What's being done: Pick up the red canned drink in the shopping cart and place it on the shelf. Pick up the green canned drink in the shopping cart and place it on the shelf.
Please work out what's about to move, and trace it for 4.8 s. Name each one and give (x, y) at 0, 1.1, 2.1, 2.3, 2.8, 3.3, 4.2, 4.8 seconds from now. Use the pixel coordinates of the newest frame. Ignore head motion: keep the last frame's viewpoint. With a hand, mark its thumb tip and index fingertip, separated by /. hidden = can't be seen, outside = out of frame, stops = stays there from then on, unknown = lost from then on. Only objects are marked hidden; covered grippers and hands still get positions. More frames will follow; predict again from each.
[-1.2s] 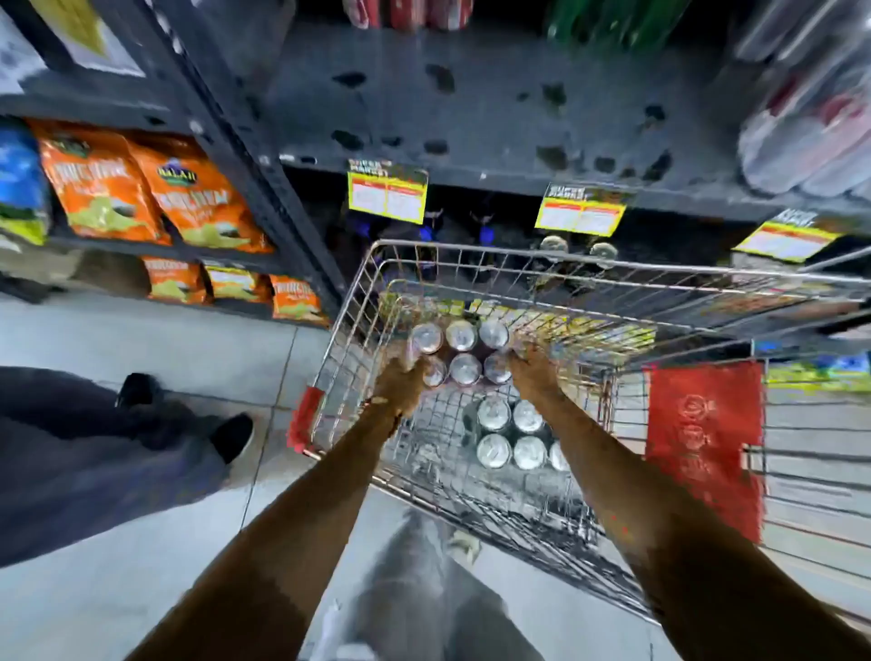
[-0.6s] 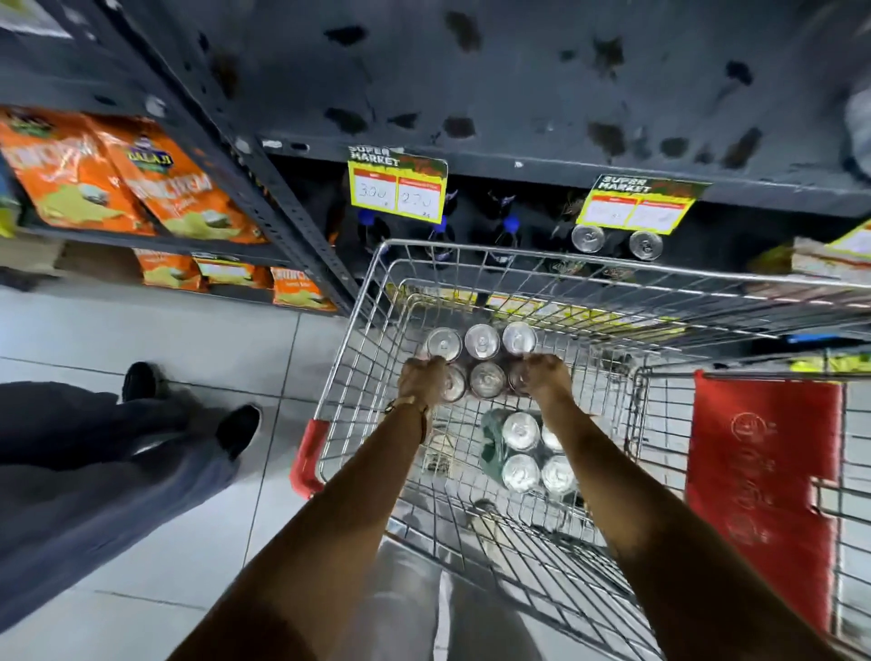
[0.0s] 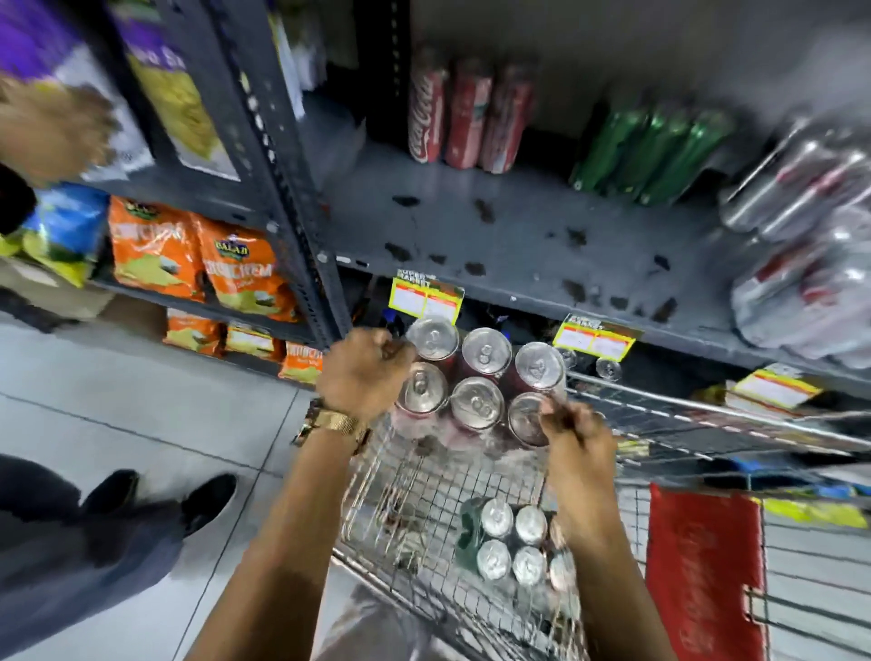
red six-pack of cans: (479, 387) (453, 193) (463, 189) stops
green six-pack of cans: (520, 544) (520, 544) (526, 556) (526, 553) (532, 536) (630, 399) (659, 237) (664, 249)
left hand: (407, 339)/(392, 372) (397, 158)/(390, 175) (483, 515)/(473, 546) (500, 511)/(485, 544) (512, 501)/(490, 521) (603, 345)/(554, 362) (636, 177)/(597, 201) (634, 202)/(596, 227)
right hand: (544, 399)/(539, 395) (523, 158)/(516, 188) (561, 547)/(566, 574) (558, 548)/(561, 569) (563, 554)/(566, 548) (699, 412)/(689, 456) (725, 211)/(726, 252) (743, 216)/(721, 247)

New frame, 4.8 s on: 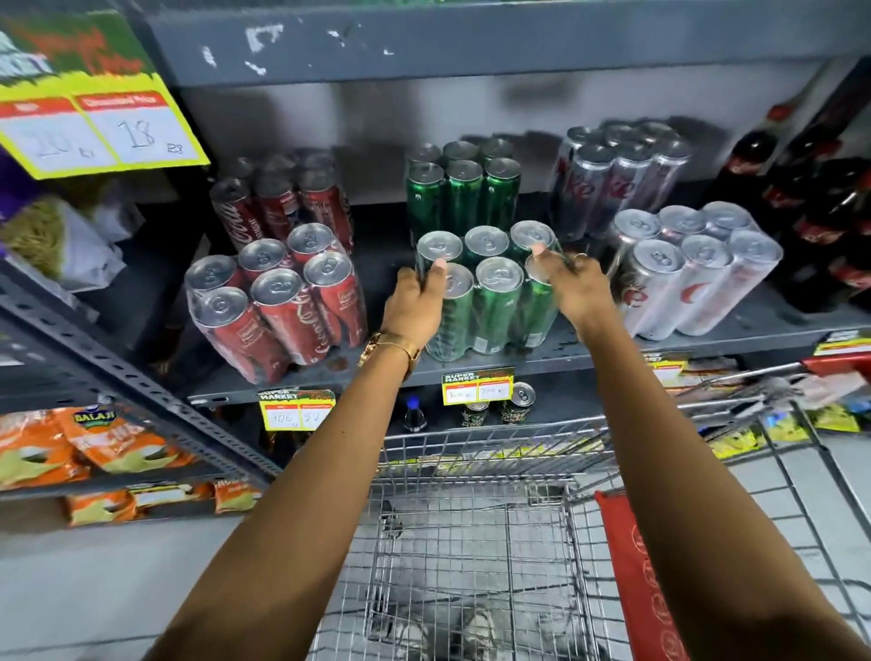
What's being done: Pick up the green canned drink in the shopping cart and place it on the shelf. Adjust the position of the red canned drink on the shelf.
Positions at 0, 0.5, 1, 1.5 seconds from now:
left hand: (439, 259)/(425, 285) (427, 261)/(422, 287) (239, 306)/(208, 293) (214, 282)/(227, 292)
right hand: (535, 242)/(539, 267) (536, 251)/(540, 268) (355, 247)/(367, 229) (319, 282)/(333, 309)

